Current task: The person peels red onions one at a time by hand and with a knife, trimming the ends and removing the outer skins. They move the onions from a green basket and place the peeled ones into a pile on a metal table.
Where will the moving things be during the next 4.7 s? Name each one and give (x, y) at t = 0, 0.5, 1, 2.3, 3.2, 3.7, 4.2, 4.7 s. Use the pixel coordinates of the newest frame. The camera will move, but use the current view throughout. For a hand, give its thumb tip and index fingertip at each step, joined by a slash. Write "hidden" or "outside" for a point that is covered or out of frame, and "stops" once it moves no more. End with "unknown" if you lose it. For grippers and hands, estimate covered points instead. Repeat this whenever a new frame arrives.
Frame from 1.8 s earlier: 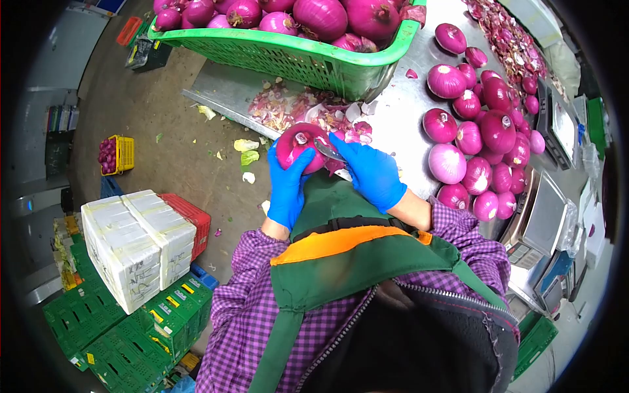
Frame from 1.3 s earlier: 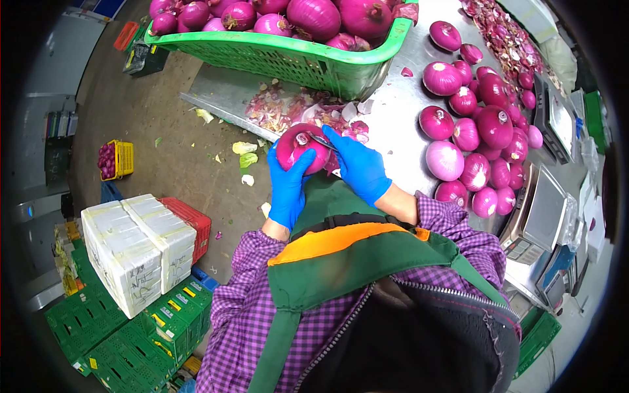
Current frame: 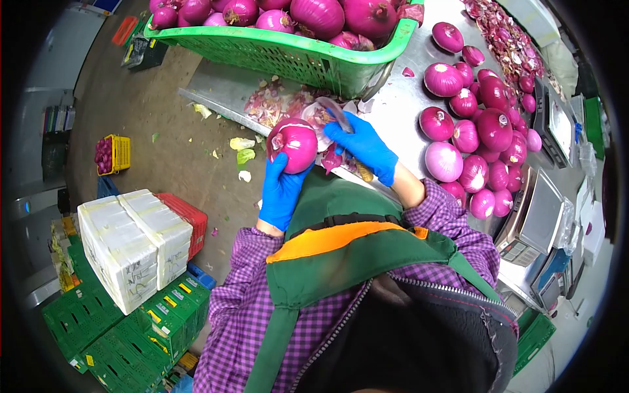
large red onion: (292, 145) (294, 151) (297, 147) (314, 158) (300, 155) (317, 166) (309, 166) (308, 164)
curved paring knife: (340, 118) (324, 146) (322, 136) (339, 135) (330, 150) (337, 129) (359, 119) (333, 148)
left hand: (281, 155)/(282, 134) (294, 162)/(281, 134) (302, 160)/(282, 133) (325, 176)/(299, 133) (300, 165)/(289, 134) (317, 177)/(302, 141) (312, 186)/(293, 141) (314, 185)/(297, 141)
right hand: (330, 125)/(327, 130) (341, 153)/(321, 125) (331, 146)/(319, 123) (339, 150)/(336, 140) (346, 150)/(321, 130) (336, 138)/(325, 134) (344, 132)/(344, 128) (332, 154)/(312, 130)

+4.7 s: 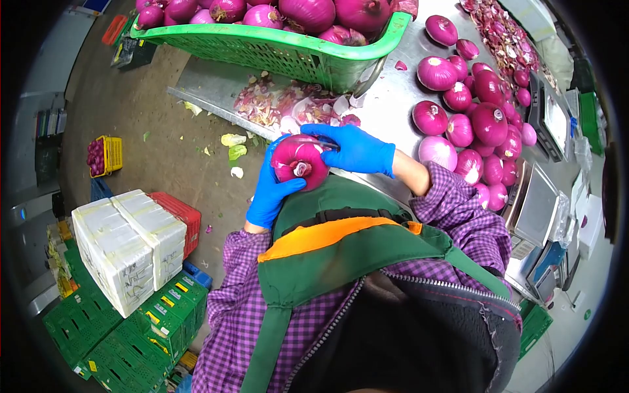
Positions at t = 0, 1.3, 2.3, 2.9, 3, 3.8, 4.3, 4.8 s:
large red onion: (300, 162) (298, 161) (271, 139) (273, 133) (260, 136) (282, 131) (294, 138) (298, 143)
curved paring knife: (325, 145) (313, 149) (333, 119) (313, 109) (329, 102) (321, 115) stops
left hand: (306, 184)/(288, 138) (314, 188)/(290, 134) (246, 143)/(268, 126) (257, 134)/(270, 118) (251, 140)/(270, 115) (305, 153)/(266, 111) (303, 153)/(286, 118) (304, 157)/(289, 121)
right hand: (324, 151)/(303, 127) (320, 159)/(307, 133) (321, 135)/(320, 113) (304, 127)/(301, 115) (316, 121)/(312, 107) (303, 136)/(309, 122) (304, 132)/(306, 117) (309, 133)/(304, 113)

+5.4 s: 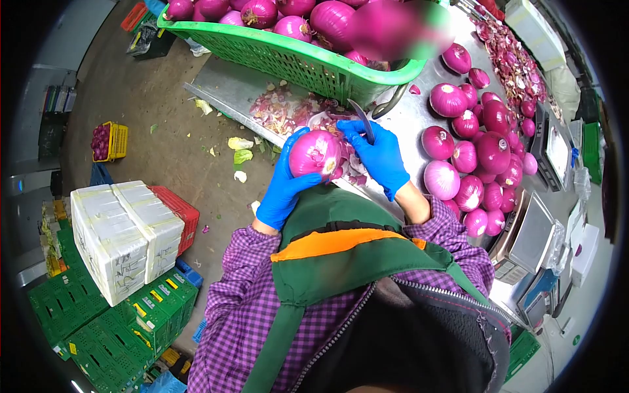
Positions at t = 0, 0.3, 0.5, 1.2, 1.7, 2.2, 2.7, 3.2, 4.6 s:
large red onion: (316, 156) (294, 142) (272, 131) (290, 146) (268, 130) (291, 140) (283, 129) (290, 135) (296, 141)
curved paring knife: (365, 123) (368, 137) (350, 131) (320, 143) (347, 145) (329, 136) (335, 148) (336, 138) (330, 143)
left hand: (321, 176)/(307, 133) (304, 175)/(280, 114) (265, 165)/(255, 107) (312, 169)/(274, 119) (239, 153)/(258, 112) (311, 168)/(277, 111) (290, 155)/(263, 107) (286, 154)/(277, 104) (289, 158)/(286, 111)
right hand: (346, 135)/(343, 125) (346, 141)/(335, 134) (347, 150)/(335, 139) (334, 161)/(326, 146) (351, 164)/(340, 152) (340, 154)/(331, 143) (342, 166)/(331, 156) (347, 155)/(337, 145) (341, 159)/(332, 152)

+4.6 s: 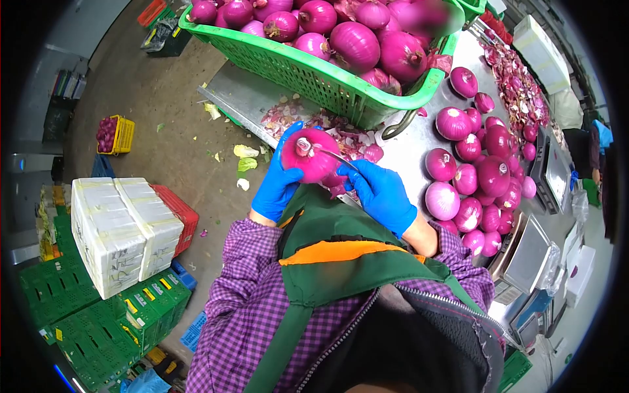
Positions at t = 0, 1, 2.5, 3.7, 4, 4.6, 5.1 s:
large red onion: (310, 155) (308, 170) (321, 178) (322, 177) (322, 177) (315, 180) (326, 199)
left hand: (303, 172)/(301, 125) (303, 190)/(305, 138) (326, 200)/(321, 152) (327, 199)/(317, 149) (331, 198)/(318, 151) (318, 203)/(309, 153) (327, 220)/(326, 173)
right hand: (351, 176)/(343, 169) (326, 177)/(331, 161) (340, 180)/(340, 170) (341, 175)/(337, 165) (338, 175)/(339, 167) (334, 178)/(323, 151) (341, 178)/(337, 171)

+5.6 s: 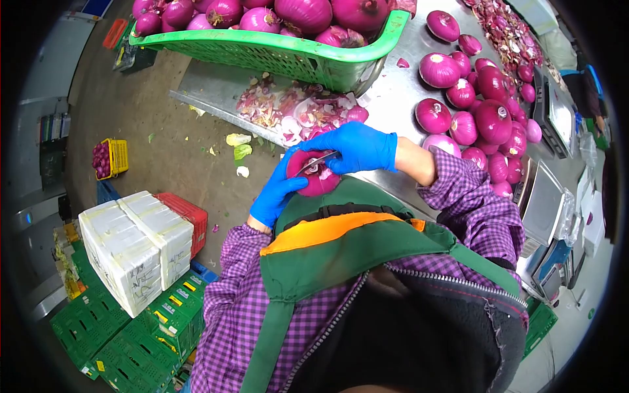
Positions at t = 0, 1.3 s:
curved paring knife: (321, 159) (329, 132)
right hand: (331, 166)/(302, 153) (328, 142)/(311, 122)

